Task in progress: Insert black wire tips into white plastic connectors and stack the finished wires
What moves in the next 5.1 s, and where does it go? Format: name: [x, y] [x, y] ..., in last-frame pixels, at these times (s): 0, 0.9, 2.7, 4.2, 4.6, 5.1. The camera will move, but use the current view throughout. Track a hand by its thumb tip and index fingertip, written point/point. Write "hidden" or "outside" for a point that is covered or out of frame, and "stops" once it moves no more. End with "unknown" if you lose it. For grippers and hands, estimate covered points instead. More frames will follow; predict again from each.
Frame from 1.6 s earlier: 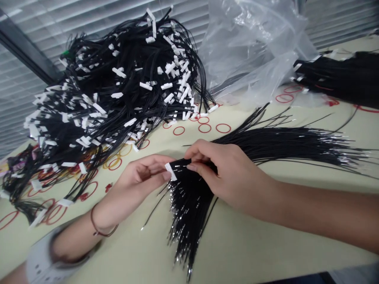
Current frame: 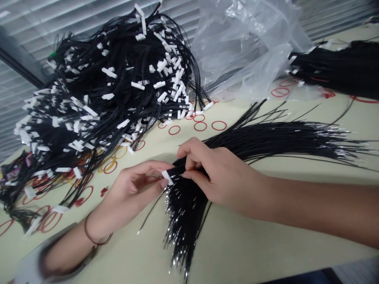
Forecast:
right hand: [194, 172]/[180, 161] [191, 174]/[179, 165] [194, 177]/[174, 173] [189, 179]/[172, 180] [190, 177]/[177, 172] [182, 172]/[187, 173]

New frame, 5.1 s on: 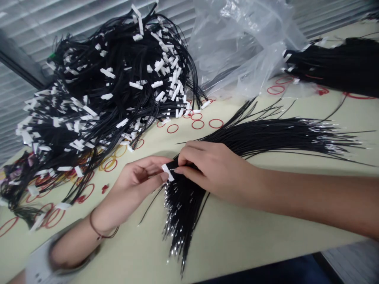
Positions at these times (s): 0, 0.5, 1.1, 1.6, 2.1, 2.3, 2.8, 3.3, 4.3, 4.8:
black wire harness with white connector: [169, 172] [170, 176] [171, 178] [173, 179] [171, 178] [172, 179] [172, 178] [172, 178] [168, 172] [169, 174]
left hand: [171, 171]/[175, 161] [172, 177]/[177, 164] [173, 180]/[178, 167] [172, 183]/[178, 170] [174, 179]/[179, 168] [174, 180]/[179, 169] [174, 180]/[180, 169] [174, 180]/[180, 167] [169, 175]/[174, 164] [171, 176]/[178, 163]
right hand: [179, 168]/[184, 169] [179, 170]/[185, 174] [179, 171]/[185, 174] [182, 178]/[184, 179] [182, 173]/[184, 176] [181, 175]/[184, 177] [186, 175]/[186, 179] [183, 176]/[184, 179] [186, 165]/[171, 165] [190, 167]/[182, 171]

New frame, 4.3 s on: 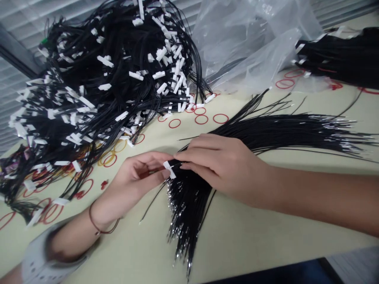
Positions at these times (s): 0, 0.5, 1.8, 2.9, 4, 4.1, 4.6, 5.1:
right hand: [190, 161]/[173, 161] [193, 164]/[185, 167] [187, 166]/[182, 173] [196, 184]/[192, 188] [196, 158]/[197, 165] [196, 158]/[198, 165] [195, 161]/[190, 163] [185, 161]/[185, 167]

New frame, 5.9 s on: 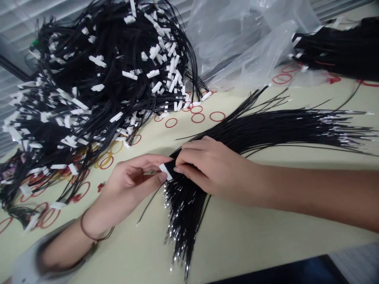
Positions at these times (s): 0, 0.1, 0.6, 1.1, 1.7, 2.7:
black wire harness with white connector: [167, 171] [167, 170] [162, 163] [164, 166] [163, 167] [160, 161]
left hand: [170, 172]/[174, 161] [169, 171]/[173, 160] [163, 162]/[167, 151] [166, 166]/[171, 155] [166, 166]/[171, 153] [162, 161]/[165, 152]
right hand: [178, 167]/[182, 173] [178, 168]/[182, 173] [187, 156]/[166, 159] [186, 160]/[171, 143] [180, 161]/[172, 168] [190, 159]/[194, 165]

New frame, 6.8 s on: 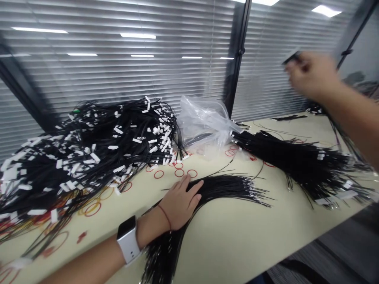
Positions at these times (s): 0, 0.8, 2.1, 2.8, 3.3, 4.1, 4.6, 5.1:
black wire harness with white connectors at both ends: hidden hidden [135, 174] [163, 171] [168, 171] [166, 173] stops
left hand: [200, 195]/[202, 182] [182, 192]/[186, 190] [125, 196]/[125, 187] [116, 190]/[127, 185] [134, 197]/[138, 193] [136, 208]/[139, 204] [136, 206]/[138, 208] [133, 207]/[139, 208]
right hand: [279, 78]/[275, 84] [147, 153]/[147, 146] [153, 157]/[155, 150] [198, 163]/[196, 159] [196, 162]/[195, 156] [161, 198]/[162, 193] [131, 246]/[138, 234] [129, 249]/[134, 251]

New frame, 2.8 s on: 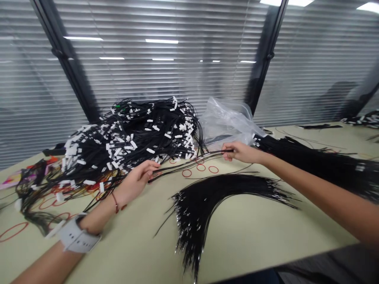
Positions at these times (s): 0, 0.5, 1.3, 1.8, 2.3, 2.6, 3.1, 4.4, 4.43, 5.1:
left hand: [153, 170]/[160, 167] [165, 179]/[168, 176] [167, 188]/[168, 185] [166, 186]/[167, 189] [163, 187]/[168, 189] [165, 185]/[168, 187] stops
right hand: [221, 157]/[218, 155] [219, 157]/[218, 151] [186, 184]/[186, 181] [169, 213]/[171, 207] [167, 216]/[169, 220] [175, 250]/[168, 223] [176, 256]/[171, 222] outside/[166, 233] outside/[166, 240] outside

